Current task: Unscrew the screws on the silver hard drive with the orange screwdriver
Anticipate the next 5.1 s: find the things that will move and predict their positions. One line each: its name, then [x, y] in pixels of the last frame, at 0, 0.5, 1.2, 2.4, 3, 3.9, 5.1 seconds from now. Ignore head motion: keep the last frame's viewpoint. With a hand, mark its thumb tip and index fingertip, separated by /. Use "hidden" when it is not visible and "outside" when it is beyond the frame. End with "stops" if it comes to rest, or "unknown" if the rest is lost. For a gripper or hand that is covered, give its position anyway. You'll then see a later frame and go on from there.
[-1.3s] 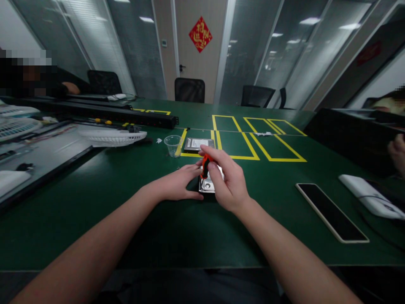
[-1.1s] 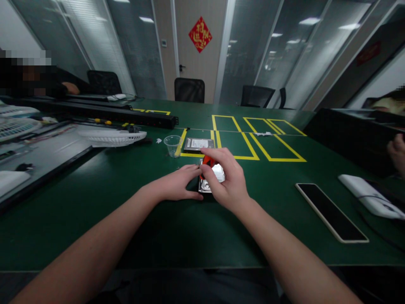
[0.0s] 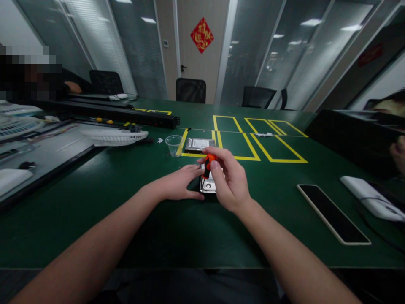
right hand: [212, 164]/[201, 151] [204, 167]/[200, 151] [202, 167]/[199, 151] [214, 163]/[198, 151] [211, 165]/[197, 152] [213, 164]/[197, 152] [204, 167]/[197, 155]

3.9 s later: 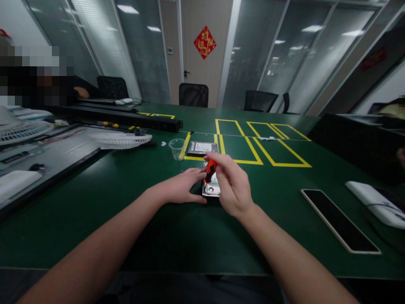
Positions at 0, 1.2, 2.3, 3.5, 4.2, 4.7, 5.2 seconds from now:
right hand: [216, 168]/[200, 156] [208, 171]/[201, 159] [211, 169]/[203, 159] [205, 171]/[201, 159] [208, 170]/[199, 159] [218, 168]/[199, 157] [208, 170]/[206, 160]

